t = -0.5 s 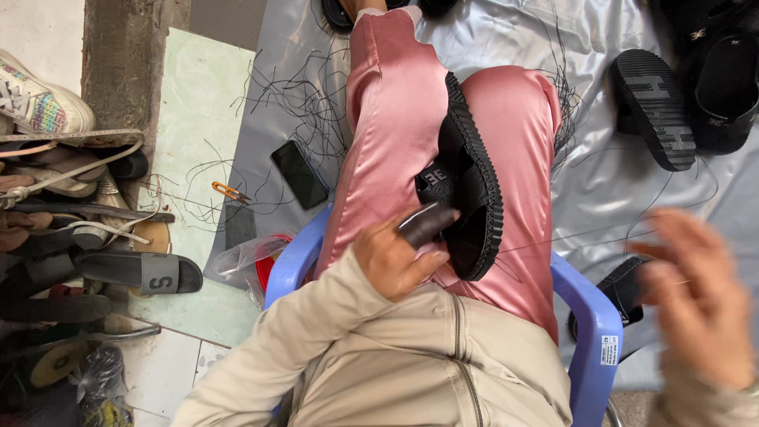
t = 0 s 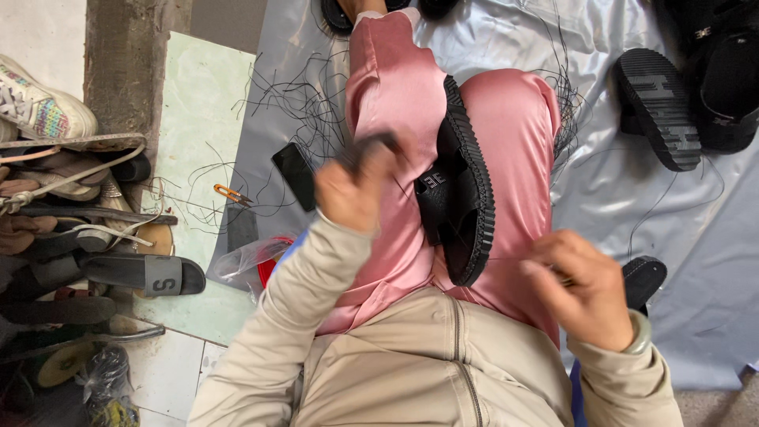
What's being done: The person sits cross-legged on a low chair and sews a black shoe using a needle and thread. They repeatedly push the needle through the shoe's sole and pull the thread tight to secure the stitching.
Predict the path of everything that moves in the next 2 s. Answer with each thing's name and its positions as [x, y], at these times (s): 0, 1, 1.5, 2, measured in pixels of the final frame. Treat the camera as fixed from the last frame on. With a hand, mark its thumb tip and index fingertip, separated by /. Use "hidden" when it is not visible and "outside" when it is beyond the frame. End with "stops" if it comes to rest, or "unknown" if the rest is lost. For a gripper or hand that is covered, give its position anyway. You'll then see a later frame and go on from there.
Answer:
black slide sandal: [464, 187] [464, 187] [463, 181] [470, 172]
black sewing thread: [406, 192] [362, 221] [347, 224] [351, 216]
left hand: [384, 148]/[400, 134] [225, 176]/[215, 157] [481, 285]/[453, 230] [480, 281]/[458, 225]
right hand: [527, 267]/[522, 273] [551, 295]/[510, 251] [553, 296]/[509, 250] [525, 282]/[512, 251]

